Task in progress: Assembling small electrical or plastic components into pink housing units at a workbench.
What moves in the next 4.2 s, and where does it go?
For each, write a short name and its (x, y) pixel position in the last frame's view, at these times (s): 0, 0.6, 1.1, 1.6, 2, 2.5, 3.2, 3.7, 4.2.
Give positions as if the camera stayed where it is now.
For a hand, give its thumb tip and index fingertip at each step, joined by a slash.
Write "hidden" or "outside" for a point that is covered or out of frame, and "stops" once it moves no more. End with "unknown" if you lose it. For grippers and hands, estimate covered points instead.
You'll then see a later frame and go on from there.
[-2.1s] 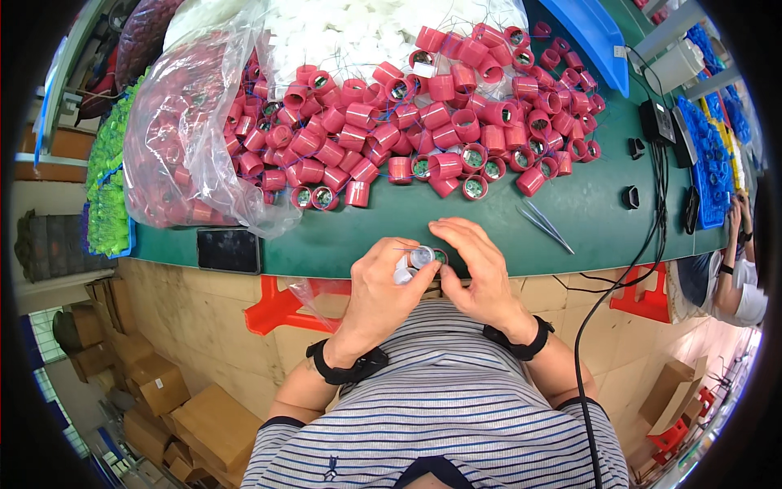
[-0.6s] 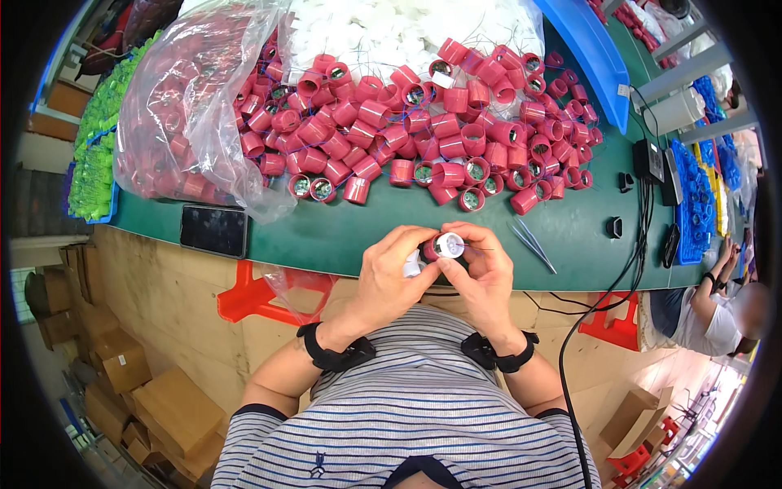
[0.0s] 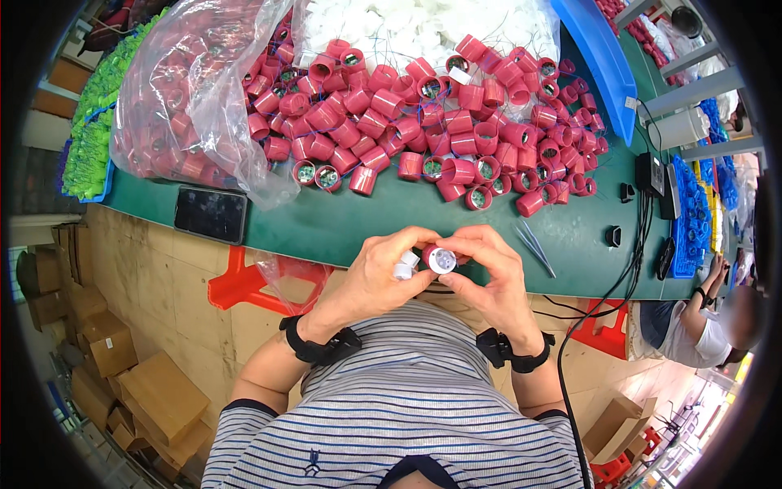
pink cylindrical housing: (431, 256) (431, 261) (426, 263) (425, 265) (424, 266) (420, 253) (415, 252) (425, 247) (430, 238)
white round plastic insert: (442, 260) (447, 262) (444, 265) (440, 265) (438, 267) (424, 260) (425, 253) (426, 248) (434, 242)
handful of white plastic inserts: (404, 265) (401, 265) (397, 267) (395, 267) (394, 268) (388, 255) (388, 256) (390, 261) (393, 254)
left hand: (432, 273)/(438, 237) (434, 276)/(442, 247) (426, 279)/(435, 249) (426, 280)/(435, 251) (425, 281)/(435, 250) (422, 261)/(428, 245) (414, 254)/(420, 246) (418, 245)/(426, 236) (422, 246)/(423, 226)
right hand: (444, 274)/(446, 240) (443, 278)/(442, 249) (443, 280)/(436, 249) (439, 280)/(434, 251) (436, 280)/(432, 253) (426, 274)/(422, 240) (415, 271)/(425, 242) (422, 263)/(436, 233) (424, 255)/(430, 217)

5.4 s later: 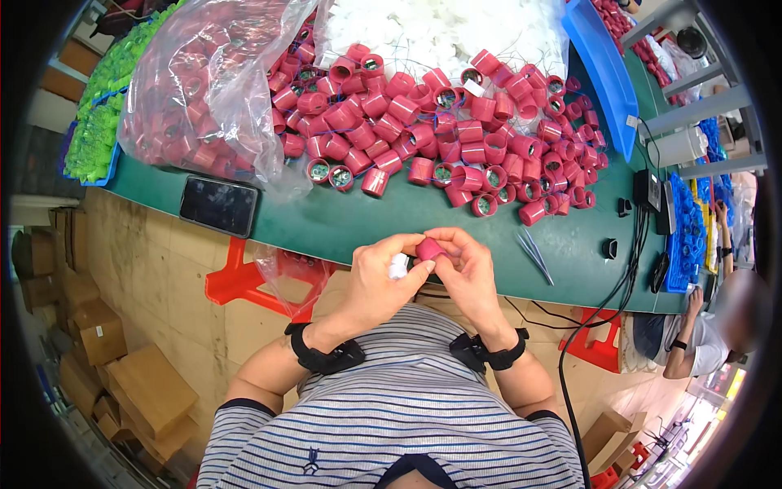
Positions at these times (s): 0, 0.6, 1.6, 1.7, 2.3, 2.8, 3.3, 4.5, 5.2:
handful of white plastic inserts: (398, 265) (396, 259) (261, 289) (269, 294) (393, 241) (389, 244) (378, 245) stops
pink cylindrical housing: (468, 178) (468, 178) (468, 178) (464, 187) (440, 237) (430, 241) (421, 244) hidden (448, 253)
left hand: (427, 261)/(424, 237) (421, 260)/(423, 243) (271, 275)/(272, 271) (284, 279)/(288, 276) (426, 237)/(425, 229) (417, 233)/(415, 231) (404, 227)/(403, 236) (397, 232)/(407, 213) (389, 229)/(405, 220)
right hand: (430, 256)/(427, 229) (431, 257)/(430, 251) (466, 206)/(469, 182) (466, 201)/(470, 168) (444, 253)/(446, 221) (422, 249)/(421, 216) (419, 240)/(421, 227) (428, 238)/(430, 233) (426, 238)/(431, 237)

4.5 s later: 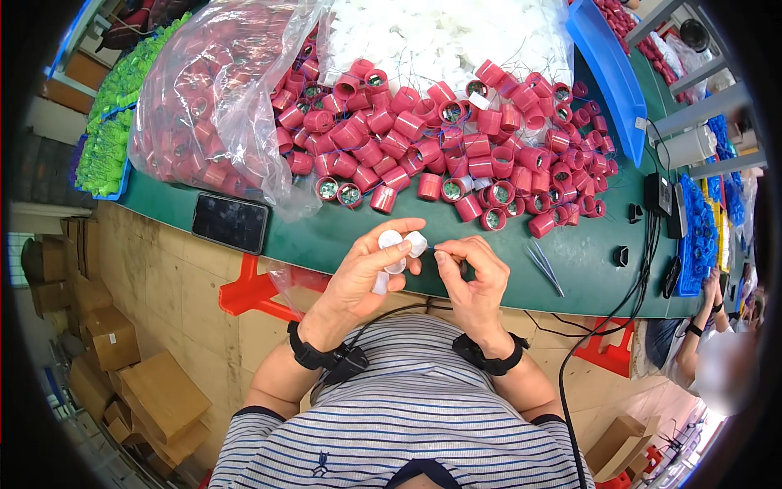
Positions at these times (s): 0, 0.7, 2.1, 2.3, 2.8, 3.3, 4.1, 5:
pink cylindrical housing: hidden (456, 270) hidden hidden (446, 268) (442, 268) (435, 267) hidden
white round plastic insert: (415, 243) (416, 252) (416, 254) (416, 254) (414, 252) (421, 259) (418, 259) (413, 263)
left hand: (406, 249)/(415, 229) (398, 246)/(413, 236) (406, 250)/(414, 239) (406, 249)/(414, 239) (412, 255)/(412, 239) (418, 264)/(414, 247) (415, 266)/(414, 247) (406, 266)/(409, 251)
right hand: (437, 254)/(439, 249) (435, 254)/(440, 253) (428, 259)/(434, 255) (426, 259)/(434, 256) (427, 260)/(433, 249) (432, 263)/(437, 254) (444, 273)/(446, 260) (431, 266)/(436, 263)

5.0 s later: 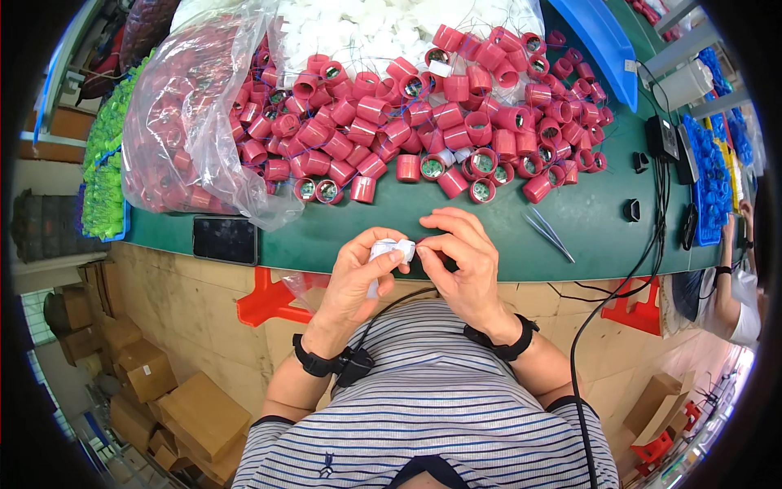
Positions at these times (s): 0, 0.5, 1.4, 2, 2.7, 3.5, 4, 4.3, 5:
handful of white plastic inserts: (381, 253) (380, 254) (400, 257) (412, 256) (412, 261) (421, 258) (417, 259) (415, 259) (379, 250)
pink cylindrical housing: hidden hidden (431, 241) hidden hidden hidden hidden hidden (439, 255)
white round plastic insert: (406, 249) (406, 250) (427, 253) (429, 253) (433, 253) (434, 254) (434, 254) (432, 254) (437, 250)
left hand: (397, 254)/(400, 238) (398, 253)/(401, 239) (430, 259)/(420, 243) (434, 264)/(426, 243) (431, 265)/(429, 246) (429, 254)/(427, 246) (427, 255)/(426, 247) (430, 259)/(428, 241) (407, 250)/(406, 228)
right hand: (425, 249)/(428, 246) (423, 252)/(429, 249) (439, 252)/(442, 245) (446, 257)/(443, 236) (442, 263)/(441, 241) (441, 263)/(440, 243) stops

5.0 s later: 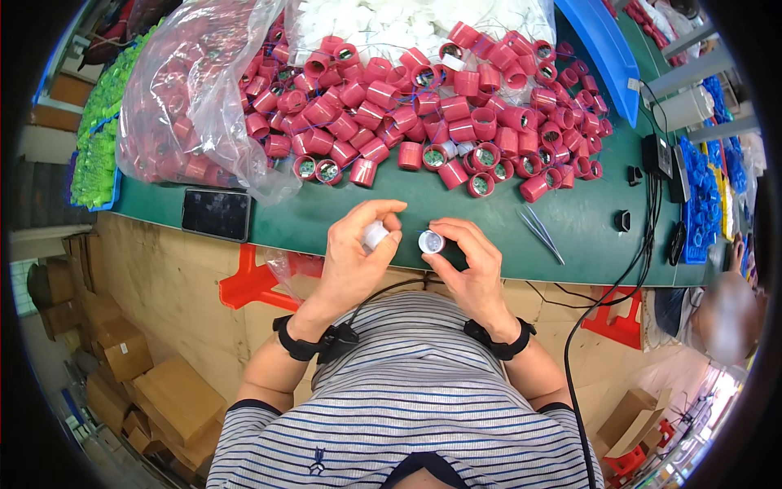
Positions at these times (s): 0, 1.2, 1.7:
handful of white plastic inserts: (374, 235) (414, 260) (404, 270)
white round plastic insert: (431, 241) (452, 247) (449, 251)
left hand: (402, 237)/(403, 215) (434, 258)/(430, 225) (428, 268)/(432, 227)
right hand: (428, 256)/(434, 229) (443, 260)/(452, 230) (441, 264)/(450, 235)

